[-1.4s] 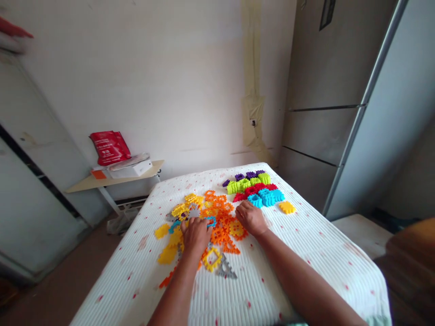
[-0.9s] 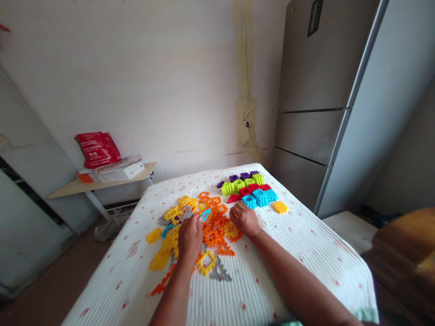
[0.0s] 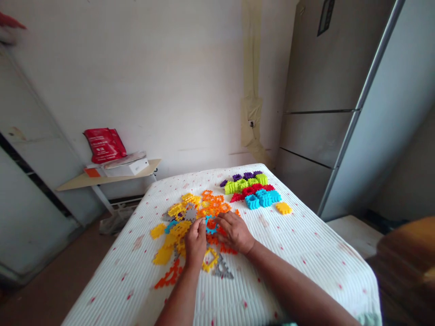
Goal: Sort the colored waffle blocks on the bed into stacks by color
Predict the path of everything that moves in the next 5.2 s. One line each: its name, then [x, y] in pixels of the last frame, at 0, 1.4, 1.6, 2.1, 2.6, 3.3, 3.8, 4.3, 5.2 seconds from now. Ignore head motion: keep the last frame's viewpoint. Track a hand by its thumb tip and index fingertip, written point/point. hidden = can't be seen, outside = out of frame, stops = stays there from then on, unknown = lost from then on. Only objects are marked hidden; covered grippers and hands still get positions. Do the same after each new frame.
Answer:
blue hollow square waffle block: [211, 225] [249, 199] stops
blue hollow square waffle block: [171, 226] [171, 226] [171, 226] [171, 226] [173, 217] [216, 222] [218, 227] [218, 228] [212, 225]
left hand: [203, 221]/[205, 219] [202, 223]/[203, 217] [192, 221]/[196, 215] [166, 230]/[167, 228] [169, 219]/[170, 219] [208, 229]/[209, 228] [209, 230]/[212, 231] [207, 229]/[209, 226] [207, 224]/[204, 224]
right hand: [215, 234]/[213, 220] [250, 202]/[251, 201] [249, 202]/[250, 198] [244, 202]/[243, 201] [242, 203]/[242, 202] [223, 219]/[221, 223] [223, 228]/[223, 224] [222, 238]/[219, 224] [216, 236]/[213, 222]

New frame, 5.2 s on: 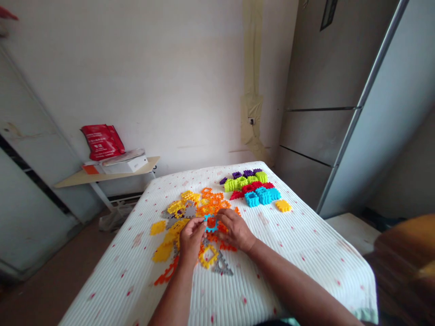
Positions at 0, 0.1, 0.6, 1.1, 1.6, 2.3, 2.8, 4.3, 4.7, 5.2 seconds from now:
blue hollow square waffle block: [211, 223] [211, 223] [235, 196] [250, 195] stops
left hand: [207, 222]/[204, 222] [207, 222]/[204, 222] [204, 220]/[201, 216] [203, 221]/[202, 216] [202, 221]/[201, 217] [164, 228]/[164, 224] [194, 206]/[190, 203] [136, 246]/[139, 242] stops
right hand: [215, 234]/[212, 219] [215, 234]/[212, 219] [236, 206]/[237, 199] [250, 198]/[253, 197] [250, 199]/[253, 198] [228, 218]/[232, 222] [230, 216]/[233, 222] [232, 217]/[232, 222] [230, 221]/[229, 225] [236, 215]/[234, 217]

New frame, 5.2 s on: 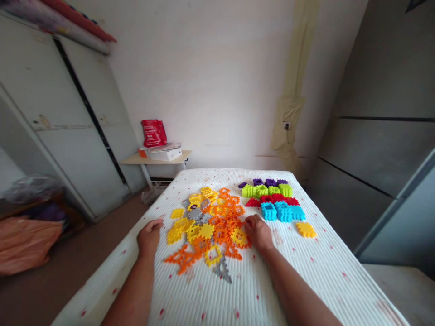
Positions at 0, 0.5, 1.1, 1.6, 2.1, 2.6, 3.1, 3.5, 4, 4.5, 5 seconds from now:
purple triangular waffle block: [194, 207] [194, 207] [194, 207] [194, 207] [194, 207] [194, 207] [194, 207] [194, 207] [198, 205] [207, 201] [211, 209]
left hand: [160, 225]/[162, 223] [168, 226]/[170, 223] [176, 227]/[180, 222] [197, 226]/[198, 219] [187, 214]/[191, 212] [186, 219]/[189, 216] [182, 216]/[185, 215] [192, 210]/[197, 209] [196, 207]/[198, 207] [207, 204]/[208, 204] [202, 210]/[205, 209]
right hand: [248, 223]/[245, 225] [241, 227]/[240, 227] [239, 228]/[238, 220] [223, 242]/[224, 227] [224, 240]/[225, 226] [225, 239]/[225, 226] [224, 239]/[224, 226] [225, 239]/[225, 225] [226, 238]/[225, 225] [224, 239]/[225, 224] [233, 229]/[231, 224]

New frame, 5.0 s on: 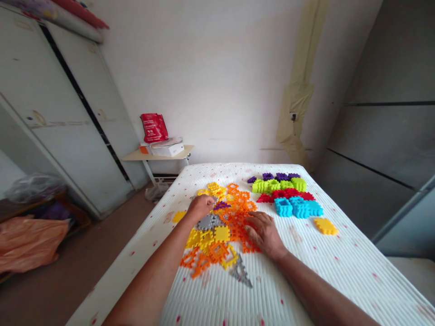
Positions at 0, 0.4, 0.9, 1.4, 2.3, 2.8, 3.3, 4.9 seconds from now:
purple triangular waffle block: [222, 206] [223, 205] [223, 205] [241, 175] [254, 178] stops
yellow solid square waffle block: [222, 234] [222, 234] [222, 234] [222, 234] [222, 234] [222, 234] [222, 234] [229, 225]
left hand: [212, 206]/[215, 206] [214, 209]/[214, 211] [216, 210]/[216, 212] [231, 179]/[232, 183] [248, 179]/[248, 183] [248, 178]/[247, 181] [207, 184]/[210, 185] [173, 220]/[174, 219]
right hand: [248, 227]/[245, 221] [257, 229]/[253, 227] [256, 230]/[251, 230] [256, 228]/[251, 229] [254, 224]/[251, 227] [255, 224]/[251, 227] [258, 225]/[253, 226] [227, 238]/[231, 220]

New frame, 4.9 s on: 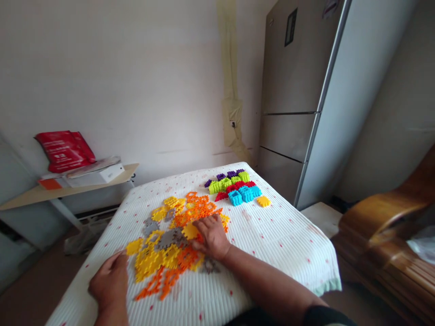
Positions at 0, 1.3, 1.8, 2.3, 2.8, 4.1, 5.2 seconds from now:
yellow solid square waffle block: [190, 231] [264, 200] [263, 201] [263, 201] [263, 201] [263, 201] hidden
yellow solid square waffle block: hidden hidden [147, 267] [148, 269] [152, 249] [201, 230] [261, 195]
left hand: [123, 254]/[124, 254] [122, 255]/[124, 252] [128, 261]/[131, 259] [153, 273]/[157, 266] [142, 259]/[143, 254] [198, 234]/[195, 233] [188, 236]/[185, 233]
right hand: [190, 242]/[192, 225] [264, 203]/[265, 200] [266, 198]/[268, 195] [265, 198]/[266, 197] [264, 197]/[265, 197] [205, 246]/[204, 222] [261, 195]/[263, 192]

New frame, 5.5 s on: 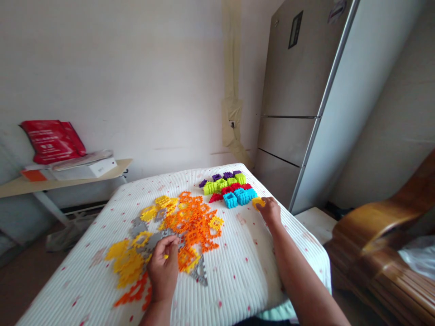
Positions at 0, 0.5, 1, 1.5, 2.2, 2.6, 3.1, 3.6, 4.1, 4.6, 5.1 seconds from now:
yellow solid square waffle block: hidden hidden hidden hidden hidden hidden [127, 268] [126, 262] [154, 240] [202, 231] [205, 239]
left hand: [176, 242]/[174, 238] [151, 246]/[152, 242] [105, 268]/[110, 261] [159, 254]/[166, 248] [154, 248]/[158, 250] [142, 245]/[147, 243] [103, 270]/[105, 275] [131, 264]/[125, 256] [155, 252]/[144, 233] [201, 242]/[196, 218] [198, 239]/[200, 231]
right hand: [259, 203]/[260, 199] [257, 205]/[260, 203] [247, 205]/[248, 205] [234, 215]/[235, 217] [231, 218]/[231, 222] [230, 219]/[231, 222] [230, 219]/[231, 222] [230, 220]/[230, 222] [227, 219]/[227, 224] [215, 227]/[213, 223] [210, 232]/[206, 235]

